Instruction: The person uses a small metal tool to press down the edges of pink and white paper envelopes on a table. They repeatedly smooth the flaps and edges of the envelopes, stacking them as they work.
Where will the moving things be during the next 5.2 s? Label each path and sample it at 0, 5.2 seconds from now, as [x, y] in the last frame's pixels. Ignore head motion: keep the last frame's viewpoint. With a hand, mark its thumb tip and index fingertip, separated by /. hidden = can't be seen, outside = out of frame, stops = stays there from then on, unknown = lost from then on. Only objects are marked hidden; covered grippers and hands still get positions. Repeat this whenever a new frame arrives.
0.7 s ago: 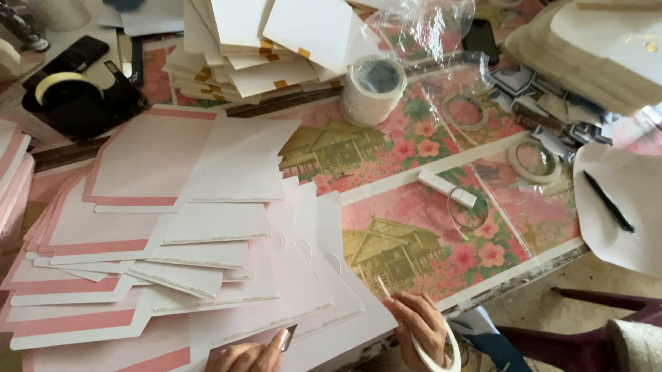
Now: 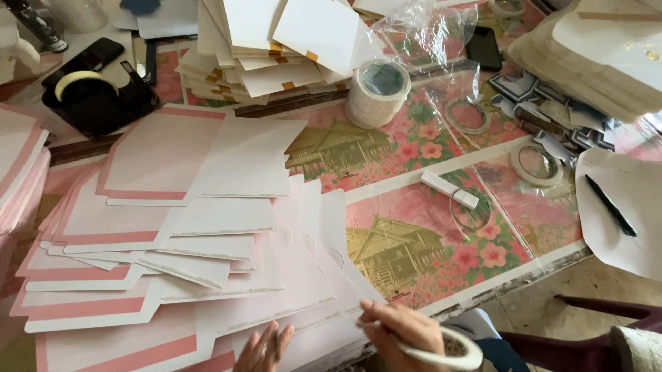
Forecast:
thin white tape roll: [445, 349] [422, 356]
pink and white envelope: [310, 337] [324, 331]
right hand: [364, 327]/[362, 304] [351, 359]/[333, 350]

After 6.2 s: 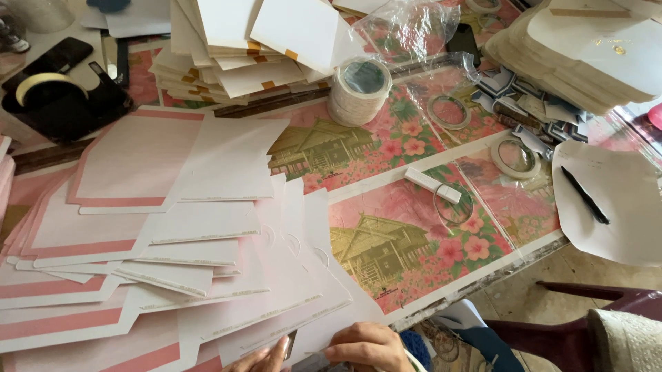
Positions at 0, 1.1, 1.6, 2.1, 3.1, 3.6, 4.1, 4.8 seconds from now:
thin white tape roll: [414, 362] [432, 343] [436, 332] [429, 345] [428, 347] [424, 352] outside [426, 345]
small metal blade: [290, 343] [276, 365] [367, 313] [329, 312] [283, 365] [338, 308] [270, 347] [315, 344]
pink and white envelope: [310, 339] [248, 363] [267, 358] [228, 337] [191, 327] stops
pink and white envelope: hidden hidden hidden outside [271, 360] [232, 354] [169, 325] [169, 325]
pink and white envelope: hidden hidden hidden hidden hidden outside outside [264, 363]
left hand: [285, 357]/[287, 343] outside/[271, 361] [351, 352]/[365, 320] [342, 349]/[330, 310] outside/[278, 362] [322, 339]/[339, 313] outside/[266, 349] outside/[312, 349]
right hand: [346, 355]/[329, 353] [387, 313]/[384, 302] [386, 313]/[387, 308] [379, 315]/[375, 300] [382, 308]/[382, 303] [377, 323]/[371, 308] [326, 348]/[313, 335] [380, 307]/[377, 302]

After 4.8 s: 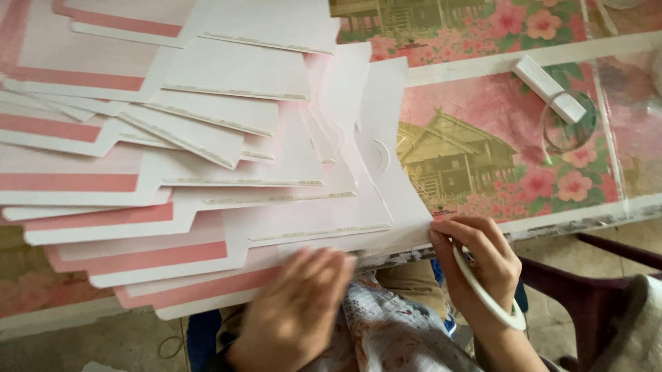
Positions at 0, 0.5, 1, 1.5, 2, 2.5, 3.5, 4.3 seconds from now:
thin white tape roll: [488, 289] [480, 300] [439, 331] [507, 299] [529, 311] [466, 353] [503, 290] [427, 323]
small metal blade: [354, 258] [368, 214] [303, 251] [318, 275] [359, 253] [396, 232] hidden [298, 263]
pink and white envelope: [290, 262] [232, 234] [233, 232] [233, 232] [233, 232] [233, 232] [233, 232] hidden
pink and white envelope: hidden [236, 285] [263, 271] [288, 265] [299, 269] [236, 228] [134, 166] [134, 166]
pink and white envelope: hidden hidden hidden hidden hidden hidden [288, 264] [230, 232]
left hand: [337, 291]/[350, 265] [337, 249]/[367, 223] [298, 281]/[297, 254] [311, 288]/[314, 273] [437, 294]/[456, 269] [381, 279]/[389, 230] [428, 282]/[449, 252] [296, 284]/[293, 261]
right hand: [437, 232]/[436, 226] [423, 252]/[422, 227] [373, 265]/[360, 248] [447, 233]/[445, 225] [472, 248]/[472, 239] [409, 292]/[397, 276] [442, 235]/[435, 225] [362, 262]/[348, 245]

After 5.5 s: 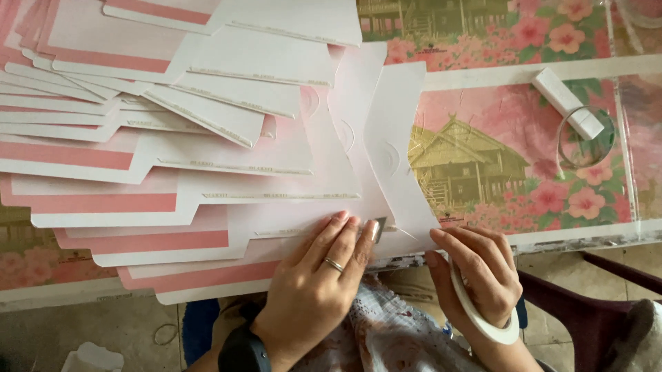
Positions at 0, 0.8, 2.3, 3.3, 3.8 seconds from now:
thin white tape roll: [484, 305] [467, 267] [443, 296] [430, 282] [428, 281]
small metal blade: [379, 228] [287, 216] [270, 229] [265, 230] [264, 232]
pink and white envelope: [290, 260] [214, 228] hidden hidden hidden
left hand: [375, 261]/[377, 227] [251, 235]/[277, 214] [266, 240]/[266, 230] [259, 242]/[262, 228] [261, 242]/[258, 229]
right hand: [431, 251]/[433, 236] [387, 211]/[390, 204] [353, 271]/[352, 232] [351, 251]/[346, 234] [349, 249]/[345, 232]

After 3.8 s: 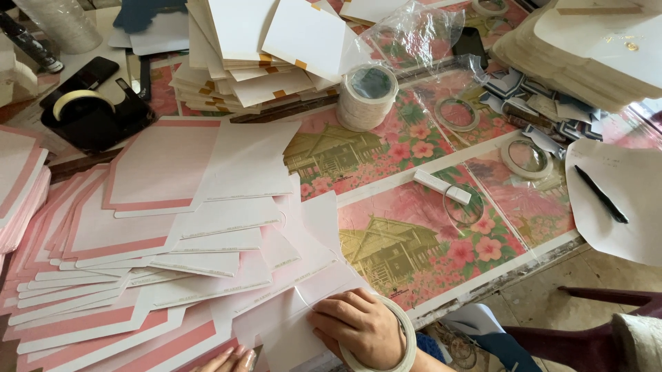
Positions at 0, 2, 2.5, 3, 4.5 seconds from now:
thin white tape roll: [381, 337] [465, 237] [498, 53] [475, 80] [400, 306]
small metal blade: [255, 354] hidden hidden [255, 356] [251, 326]
right hand: [317, 330]/[311, 318] [434, 176]/[459, 189] [476, 51]/outside [415, 73]/[410, 53] [353, 276]/[344, 265]

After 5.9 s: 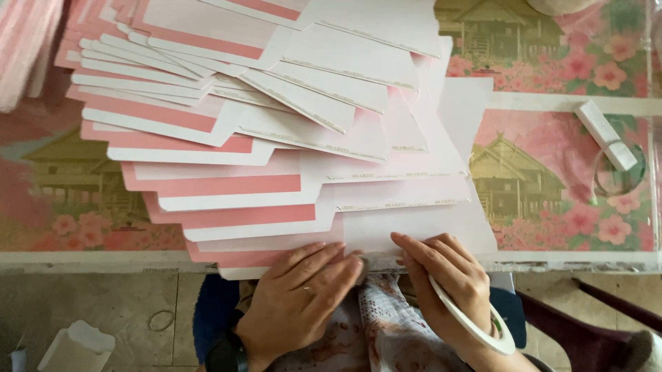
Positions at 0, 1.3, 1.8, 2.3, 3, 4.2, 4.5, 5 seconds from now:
thin white tape roll: [472, 315] [546, 324] [484, 321] [563, 320] [571, 303] [554, 361] [492, 318] [569, 299]
small metal blade: [357, 259] [461, 232] [381, 268] [380, 256] [386, 256] [461, 237] [372, 258] [390, 256]
pink and white envelope: [336, 236] [321, 201] stops
pink and white envelope: hidden [355, 259] [348, 249] [351, 248] [350, 245] [312, 215] stops
pink and white envelope: hidden hidden hidden hidden hidden [348, 264] [352, 251] [373, 250]
left hand: [341, 291]/[358, 265] [457, 281]/[464, 228] [357, 288]/[381, 264] [368, 271]/[379, 254] [373, 270]/[385, 255] [428, 279]/[463, 232] [348, 277]/[368, 255] [377, 274]/[391, 256]
right hand: [408, 253]/[395, 237] [489, 264]/[487, 254] [425, 253]/[412, 232] [490, 264]/[496, 249] [510, 241]/[512, 232] [479, 301]/[480, 287] [430, 255]/[414, 239] [511, 239]/[513, 231]

